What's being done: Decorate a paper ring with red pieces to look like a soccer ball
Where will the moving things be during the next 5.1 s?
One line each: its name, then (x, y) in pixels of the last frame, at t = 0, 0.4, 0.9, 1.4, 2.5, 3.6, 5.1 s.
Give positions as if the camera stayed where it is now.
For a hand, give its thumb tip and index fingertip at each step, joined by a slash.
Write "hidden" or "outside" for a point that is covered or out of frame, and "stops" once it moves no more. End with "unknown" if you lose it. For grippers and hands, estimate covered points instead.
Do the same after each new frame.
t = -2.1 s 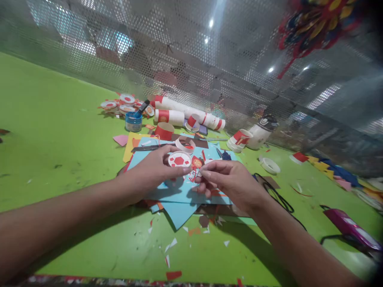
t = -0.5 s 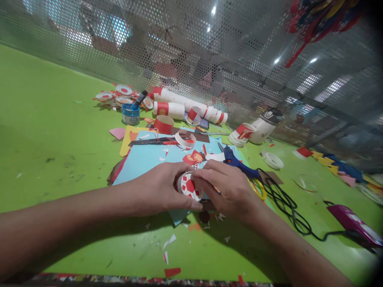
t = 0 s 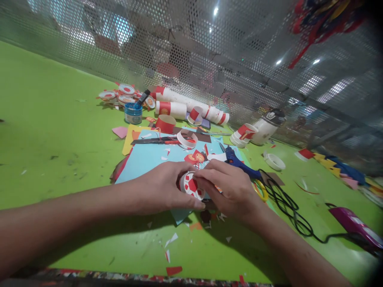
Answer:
white paper ring with red soccer ball pattern: (192, 185) (192, 185) (194, 184) (197, 185) (199, 191) (200, 192) (201, 188)
small red paper piece: (194, 176) (194, 176) (197, 175) (202, 176) (204, 181) (204, 181) (204, 177)
left hand: (207, 207)/(204, 187) (206, 206)/(202, 186) (209, 204)/(205, 184) (211, 210)/(213, 176) (208, 221)/(213, 185) (211, 222)/(217, 185) (214, 218)/(216, 181)
right hand: (200, 177)/(192, 177) (199, 179)/(192, 178) (211, 179)/(203, 181) (220, 190)/(206, 189) (207, 181)/(204, 175) (206, 183)/(201, 173) (212, 177)/(204, 171)

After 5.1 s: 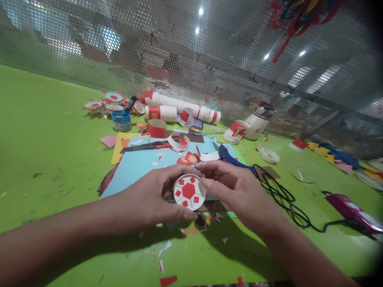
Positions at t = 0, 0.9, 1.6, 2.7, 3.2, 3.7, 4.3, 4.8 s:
white paper ring with red soccer ball pattern: (189, 191) (189, 193) (189, 194) (189, 195) (190, 203) (190, 205) (190, 207) (189, 195)
small red paper piece: (192, 180) (193, 182) (193, 181) (193, 183) (194, 192) (193, 194) (192, 188) (192, 182)
left hand: (202, 222)/(205, 182) (202, 220)/(206, 184) (200, 220)/(206, 181) (200, 221)/(205, 181) (205, 234)/(209, 204) (202, 236)/(209, 205) (200, 238)/(209, 204) (200, 223)/(206, 185)
right hand: (200, 179)/(192, 173) (194, 186)/(190, 175) (193, 186)/(189, 172) (204, 181)/(198, 166) (208, 192)/(195, 198) (206, 193)/(196, 200) (204, 194)/(195, 203) (210, 186)/(198, 185)

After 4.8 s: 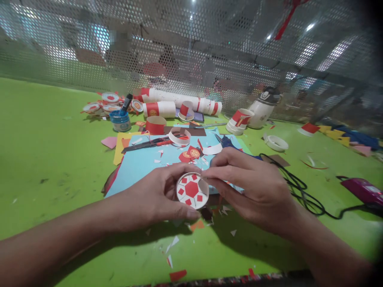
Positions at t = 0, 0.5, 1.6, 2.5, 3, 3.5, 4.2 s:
white paper ring with red soccer ball pattern: (192, 191) (191, 187) (191, 187) (190, 184) (186, 180) (185, 180) (187, 185)
small red paper piece: (194, 177) (193, 175) (191, 174) (191, 171) (186, 167) (184, 167) hidden
left hand: (205, 218)/(209, 179) (204, 215)/(204, 176) (204, 213)/(205, 177) (206, 209)/(204, 175) (201, 208)/(196, 166) (202, 203)/(196, 168) (193, 171)/(197, 171)
right hand: (213, 179)/(201, 180) (207, 183)/(198, 190) (210, 179)/(193, 173) (206, 184)/(190, 176) (203, 170)/(199, 174) (192, 174)/(191, 177) (193, 177)/(189, 180)

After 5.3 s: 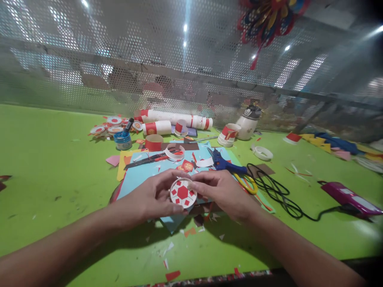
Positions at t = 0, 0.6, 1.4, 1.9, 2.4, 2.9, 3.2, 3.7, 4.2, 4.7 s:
white paper ring with red soccer ball pattern: (183, 193) (174, 181) (174, 180) (175, 184) stops
blue hot glue gun: (227, 165) (227, 165) (243, 142) (210, 176) (210, 180) (207, 179) (208, 178) (209, 178) (210, 179) (217, 188)
left hand: (185, 210)/(190, 182) (187, 197)/(184, 170) (186, 189)/(177, 172) (186, 192)/(177, 177) (185, 192)/(176, 176) (182, 196)/(176, 178) (184, 196)/(177, 178) (183, 196)/(177, 178) stops
right hand: (187, 184)/(182, 185) (231, 159)/(224, 154) (242, 153)/(238, 148) (210, 190)/(201, 193) (212, 195)/(202, 190) (209, 191)/(196, 193) (210, 191)/(197, 192) (211, 190)/(199, 190) (211, 189)/(203, 195) (219, 201)/(209, 196)

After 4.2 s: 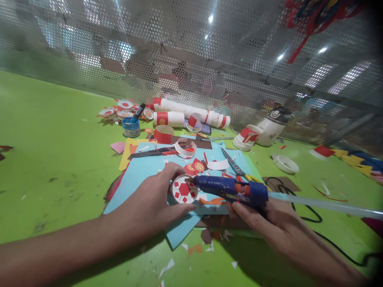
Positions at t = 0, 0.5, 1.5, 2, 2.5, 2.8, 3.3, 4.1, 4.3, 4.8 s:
white paper ring with red soccer ball pattern: (184, 190) (184, 188) (162, 151) (161, 150) (164, 153) (174, 168) (187, 191) (187, 192) (187, 193) (189, 200)
blue hot glue gun: (232, 190) (245, 208) (238, 173) (242, 176) stops
small red paper piece: hidden hidden hidden hidden hidden (193, 178) (197, 181) (199, 179) (199, 180) (195, 194)
left hand: (191, 202)/(185, 179) (193, 200)/(184, 178) (181, 156)/(168, 146) (177, 151)/(165, 146) (181, 157)/(168, 150) (191, 174)/(179, 164) (203, 207)/(192, 188) (201, 212)/(193, 183) (201, 212)/(195, 185) (202, 221)/(196, 193)
right hand: (231, 203)/(216, 206) (244, 224)/(228, 213) (247, 173)/(243, 164) (177, 193)/(182, 200) (182, 199)/(176, 209) (194, 180)/(196, 187) (199, 182)/(198, 183) (199, 182)/(202, 185) (201, 184)/(203, 187) (196, 193)/(197, 198)

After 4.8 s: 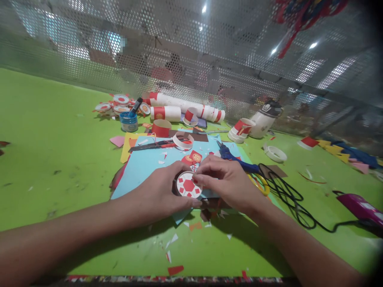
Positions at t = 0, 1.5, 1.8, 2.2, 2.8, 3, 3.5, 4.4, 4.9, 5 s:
left hand: (201, 202)/(195, 180) (198, 199)/(192, 181) (194, 199)/(191, 182) (198, 199)/(191, 182) (202, 202)/(191, 183) (204, 204)/(191, 185) (203, 207)/(194, 189) (200, 202)/(198, 178) (194, 201)/(196, 183) (194, 199)/(195, 184)
right hand: (195, 178)/(196, 183) (197, 185)/(194, 189) (198, 189)/(197, 196) (198, 182)/(196, 190) (199, 174)/(195, 178) (198, 179)/(193, 182) (193, 180)/(189, 186) (198, 176)/(197, 175) (198, 179)/(197, 186) (198, 179)/(196, 187)

